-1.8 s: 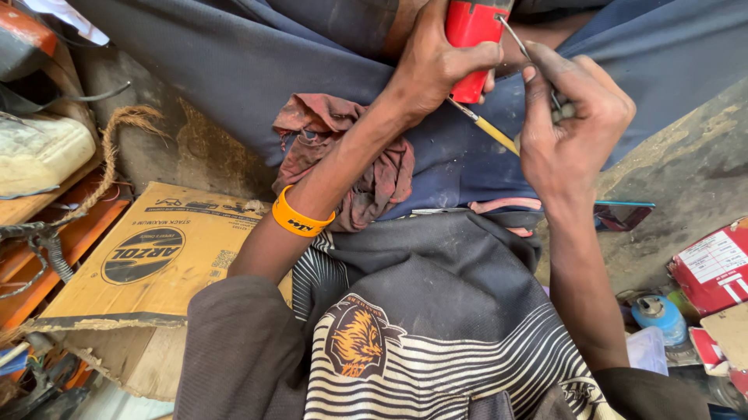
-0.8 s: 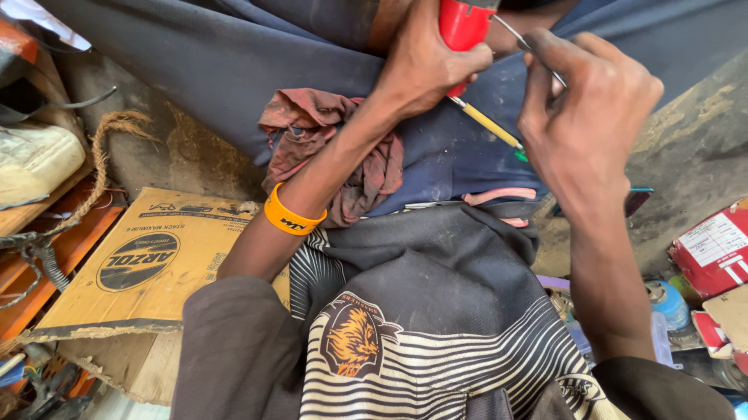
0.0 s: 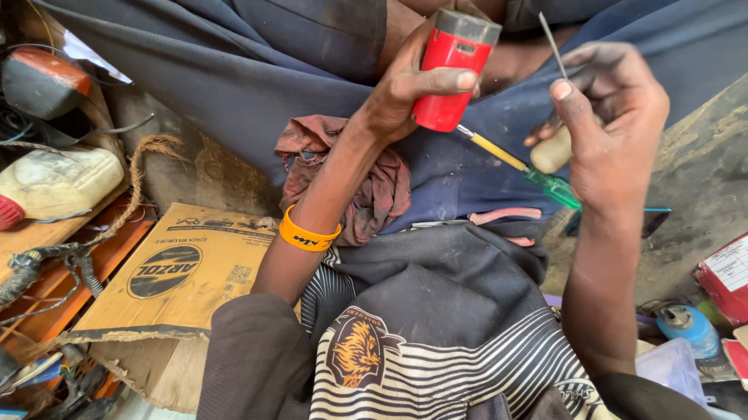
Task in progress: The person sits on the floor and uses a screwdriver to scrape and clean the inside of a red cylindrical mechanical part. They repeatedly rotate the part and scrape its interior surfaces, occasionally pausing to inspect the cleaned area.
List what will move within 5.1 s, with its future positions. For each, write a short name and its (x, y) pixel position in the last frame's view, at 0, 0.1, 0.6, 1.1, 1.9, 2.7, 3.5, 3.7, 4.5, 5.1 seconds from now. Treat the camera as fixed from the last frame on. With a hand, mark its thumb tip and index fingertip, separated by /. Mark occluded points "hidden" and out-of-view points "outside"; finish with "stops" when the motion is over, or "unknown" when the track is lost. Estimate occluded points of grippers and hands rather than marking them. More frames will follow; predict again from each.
red cylindrical housing with grey rim: (453, 70) (459, 72) (457, 59) (453, 57) (457, 63) (448, 51) (464, 47) (461, 45) (468, 39) (453, 46)
thin metal tool with beige handle: (568, 93) (571, 90) (586, 85) (566, 84) outside hidden hidden hidden hidden hidden
screwdriver with green handle and yellow shaft: (513, 161) (513, 161) (513, 161) (513, 161) (513, 161) (563, 152) (585, 137) (578, 135) (572, 122) (555, 110)
left hand: (467, 79)/(476, 47) (477, 79)/(487, 36) (458, 48)/(488, 17) (446, 42)/(489, 0) (444, 36)/(496, 35) (458, 59)/(472, 18) (480, 62)/(468, 20) (477, 65)/(469, 18) (479, 62)/(455, 10) (470, 68)/(459, 20)
right hand: (559, 84)/(570, 68) (559, 90)/(566, 69) (572, 82)/(569, 67) (547, 82)/(544, 69) (629, 1)/outside (560, 188)/(565, 157) (595, 174)/(597, 141) (587, 173)/(588, 140) (576, 162)/(585, 119) (565, 152)/(573, 110)

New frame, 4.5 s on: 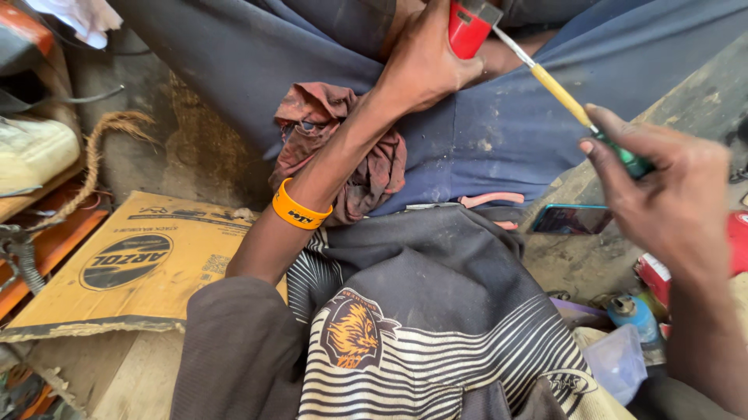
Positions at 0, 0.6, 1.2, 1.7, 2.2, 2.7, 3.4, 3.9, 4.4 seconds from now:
red cylindrical housing with grey rim: (469, 28) (458, 32) (453, 24) (450, 21) (454, 23) (452, 23) (455, 28) (462, 42) (465, 49)
screwdriver with green handle and yellow shaft: (574, 107) (562, 106) (555, 104) (553, 97) (565, 102) (553, 91) (556, 111) (579, 117) (590, 130)
left hand: (478, 52)/outside (471, 56)/(467, 6) (455, 56)/(453, 15) (458, 52)/(458, 4) (458, 54)/(458, 10) (459, 52)/(453, 24) (463, 54)/outside (482, 62)/(481, 41) (477, 73)/(502, 21)
right hand: (585, 140)/(595, 100) (566, 136)/(573, 97) (566, 137)/(565, 102) (556, 138)/(558, 94) (565, 133)/(567, 101) (570, 152)/(562, 92) (548, 135)/(547, 104) (585, 141)/(581, 100) (596, 175)/(606, 144)

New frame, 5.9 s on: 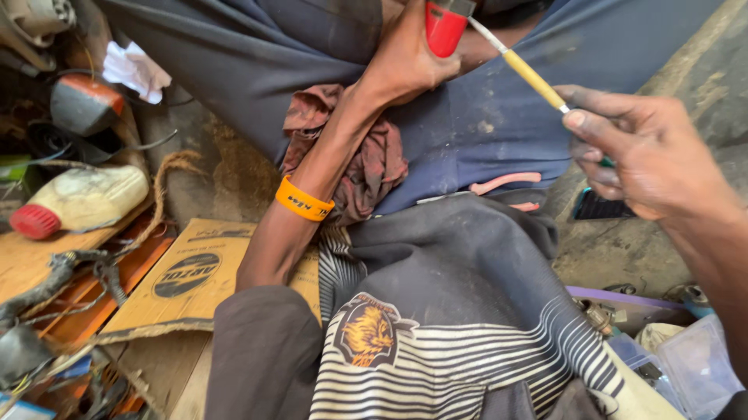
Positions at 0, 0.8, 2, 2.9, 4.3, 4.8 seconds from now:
red cylindrical housing with grey rim: (445, 28) (437, 32) (423, 19) (459, 40) (483, 32) (486, 42)
screwdriver with green handle and yellow shaft: (550, 96) (542, 97) (491, 90) (579, 105) (564, 97) (557, 125)
left hand: (452, 52)/(439, 1) (447, 57)/outside (444, 37)/outside (473, 75)/(460, 8) (480, 57)/(472, 11) (471, 65)/outside
right hand: (568, 120)/(552, 92) (552, 118)/(533, 92) (497, 124)/(501, 81) (615, 150)/(606, 107) (593, 153)/(586, 108) (560, 157)/(554, 126)

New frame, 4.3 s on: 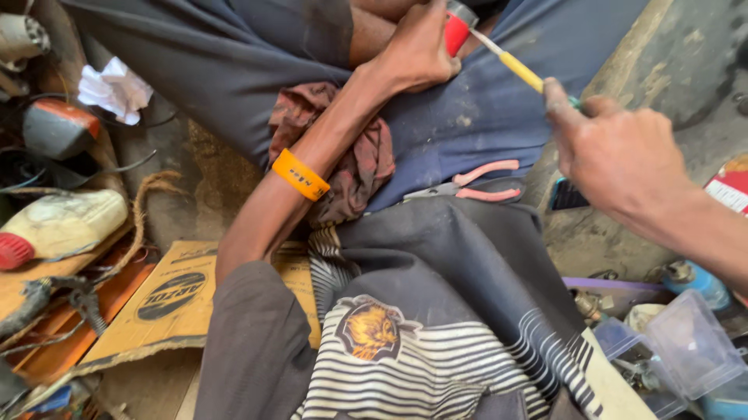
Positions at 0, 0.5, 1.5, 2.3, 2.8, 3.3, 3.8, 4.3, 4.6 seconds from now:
red cylindrical housing with grey rim: (456, 30) (459, 39) (456, 37) (452, 35) (454, 42) (464, 37) (442, 32) (448, 39) (439, 41)
screwdriver with green handle and yellow shaft: (535, 82) (531, 109) (539, 102) (541, 117) (543, 105) (556, 109) (525, 114) stops
left hand: (454, 54)/(444, 10) (447, 61)/outside (451, 57)/outside (477, 53)/(444, 13) (479, 61)/(459, 17) (476, 56)/(452, 18) (466, 46)/(451, 13) (463, 53)/(450, 21) (460, 56)/(443, 26)
right hand: (566, 133)/(556, 90) (536, 138)/(529, 111) (544, 131)/(550, 98) (561, 149)/(553, 123) (553, 143)/(565, 110) (562, 134)/(571, 108) (539, 157)/(542, 121) stops

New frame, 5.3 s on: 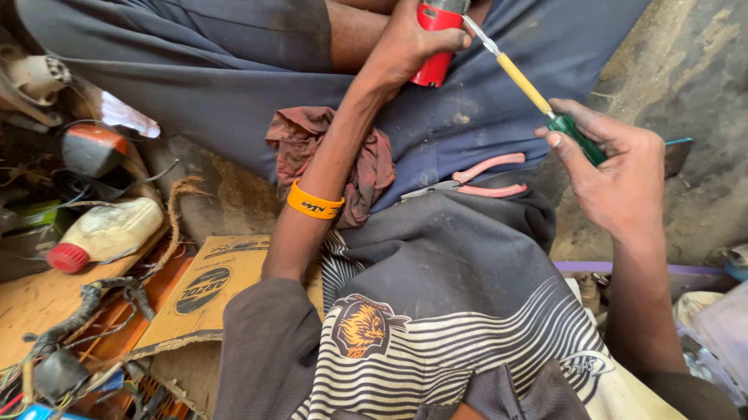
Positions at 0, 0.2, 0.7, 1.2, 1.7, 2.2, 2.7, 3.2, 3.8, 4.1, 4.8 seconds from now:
red cylindrical housing with grey rim: (438, 33) (438, 32) (441, 34) (421, 20) (427, 23) (420, 28) (410, 25) (427, 54) (437, 76) (441, 81) (498, 85)
screwdriver with green handle and yellow shaft: (536, 98) (539, 97) (562, 77) (492, 90) (525, 78) (508, 89) (502, 91) (570, 46) (588, 44) (586, 48) (458, 83)
left hand: (463, 42)/(457, 27) (465, 39)/(460, 27) (456, 53)/(443, 36) (442, 30)/(429, 20) (442, 38)/(428, 22) (438, 43)/(424, 23) (439, 31)/(428, 19) (461, 70)/outside (422, 73)/(476, 34) (421, 67)/(489, 38) (495, 115)/(494, 37)
right hand: (552, 135)/(558, 104) (555, 129)/(558, 100) (581, 100)/(574, 74) (500, 118)/(507, 83) (532, 107)/(522, 75) (520, 120)/(516, 80) (528, 101)/(500, 81) (584, 89)/(574, 44) (602, 103)/(610, 45) (595, 107)/(607, 52) (509, 151)/(519, 58)

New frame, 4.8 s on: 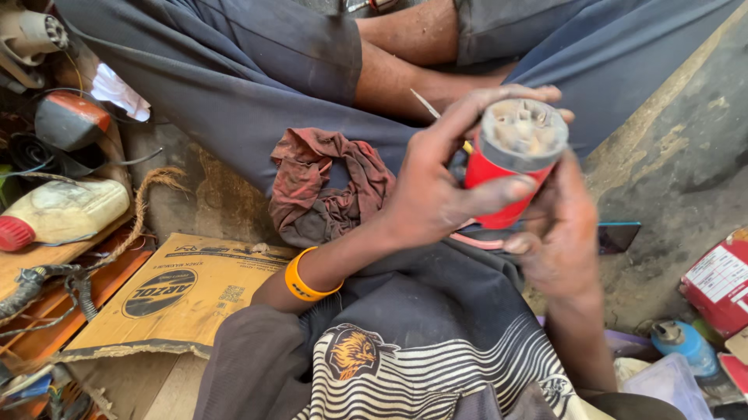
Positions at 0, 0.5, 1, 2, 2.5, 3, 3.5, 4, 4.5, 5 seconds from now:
red cylindrical housing with grey rim: (512, 163) (528, 164) (533, 158) (436, 58) (436, 69) (443, 73) (472, 77) (472, 86) (471, 83) (465, 78)
screwdriver with green handle and yellow shaft: (469, 148) (469, 148) (469, 148) (475, 122) (548, 116) (549, 126) (591, 146) (576, 140) (541, 164) (539, 164)
left hand: (510, 199)/(517, 121) (164, 21)/outside (455, 152)/(481, 86) outside/(462, 42) (401, 7)/(463, 59) (401, 18)/(462, 60) (488, 103)/(477, 64) (477, 116)/(477, 79) (479, 110)/(477, 76) (479, 107)/(481, 72)
right hand: (512, 227)/(529, 136) (569, 201)/(487, 139) (592, 172)/(495, 155) (494, 155)/(511, 139) (587, 157)/(598, 117) (587, 166)/(596, 133) (639, 189)/(634, 151) (589, 163)/(585, 138) (550, 192)/(549, 159) (555, 187)/(540, 163)

